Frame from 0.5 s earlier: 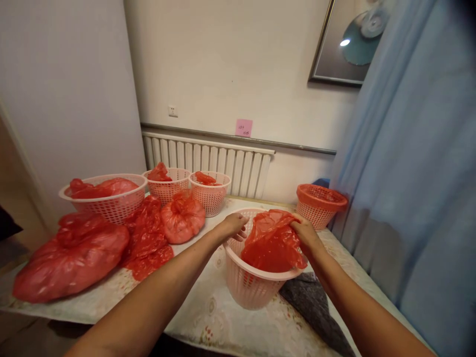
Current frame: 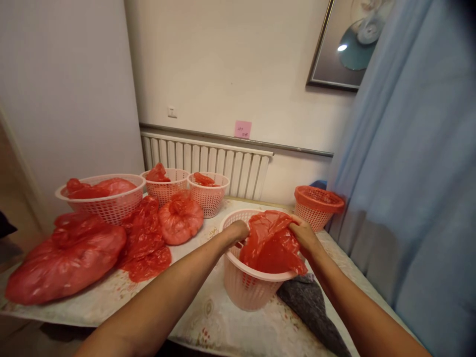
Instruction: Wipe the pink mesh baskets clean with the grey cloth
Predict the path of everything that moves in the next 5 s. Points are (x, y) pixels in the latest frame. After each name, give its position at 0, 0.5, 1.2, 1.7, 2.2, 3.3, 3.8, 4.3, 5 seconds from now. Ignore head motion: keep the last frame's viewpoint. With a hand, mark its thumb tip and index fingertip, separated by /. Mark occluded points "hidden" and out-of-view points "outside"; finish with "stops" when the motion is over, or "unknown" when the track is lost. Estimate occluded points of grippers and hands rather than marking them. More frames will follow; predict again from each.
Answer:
red plastic bag: (271, 244) (270, 243) (273, 245) (272, 243) (273, 244) (262, 241) (263, 237) (256, 242) (256, 242)
left hand: (257, 234)/(255, 234) (252, 224)/(249, 223) (254, 239)/(252, 239) unknown
right hand: (285, 225)/(281, 221) (287, 227)/(285, 223) (290, 227)/(288, 224) (301, 233)/(288, 221) (283, 219)/(280, 224) (291, 224)/(286, 224) (290, 214)/(290, 221) (283, 215)/(284, 215) (279, 218)/(279, 216)

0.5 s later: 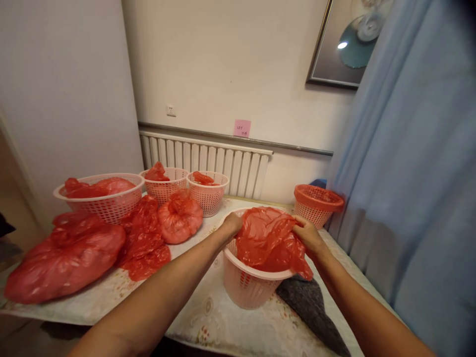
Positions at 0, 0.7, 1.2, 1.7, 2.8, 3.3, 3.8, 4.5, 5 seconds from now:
red plastic bag: (269, 242) (272, 243) (270, 242) (271, 243) (261, 240) (262, 236) (256, 241) stops
left hand: (251, 223)/(248, 222) (253, 238)/(251, 238) unknown
right hand: (286, 226)/(284, 222) (288, 226)/(287, 222) (299, 231)/(287, 219) (282, 217)/(279, 222) (290, 223)/(285, 223) (289, 212)/(289, 220) (282, 213)/(283, 214) (278, 217)/(278, 215) unknown

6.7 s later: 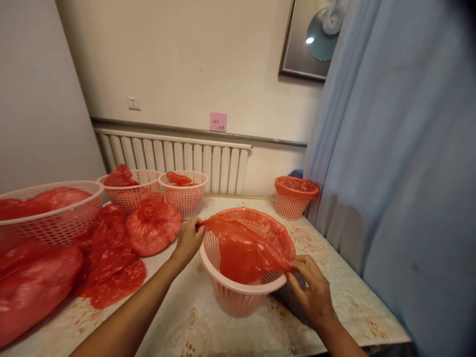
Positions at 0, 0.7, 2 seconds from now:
left hand: (203, 226)/(203, 229) (199, 239)/(202, 237) (198, 257)/(207, 252)
right hand: (289, 270)/(286, 267) (275, 300)/(264, 295) (274, 303)/(264, 298)

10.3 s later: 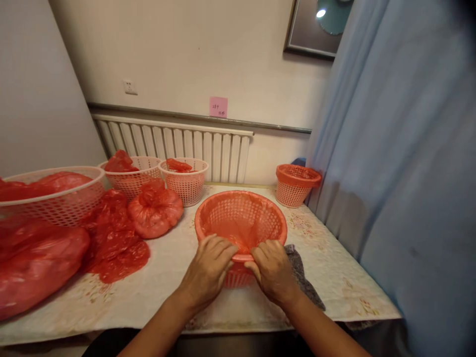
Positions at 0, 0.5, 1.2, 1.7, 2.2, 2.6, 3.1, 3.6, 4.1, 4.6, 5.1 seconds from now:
left hand: (230, 260)/(239, 252) (231, 258)/(238, 260) (232, 260)/(236, 262) (225, 251)/(232, 252) (238, 257)/(236, 259) stops
right hand: (245, 261)/(252, 262) (266, 260)/(264, 252) (233, 262)/(242, 263) (270, 253)/(267, 245) (243, 259)/(251, 258) (270, 250)/(268, 235) (264, 252)/(259, 257) (259, 258)/(261, 253) (255, 264)/(258, 255) (250, 266)/(253, 262) (253, 268)/(254, 270)

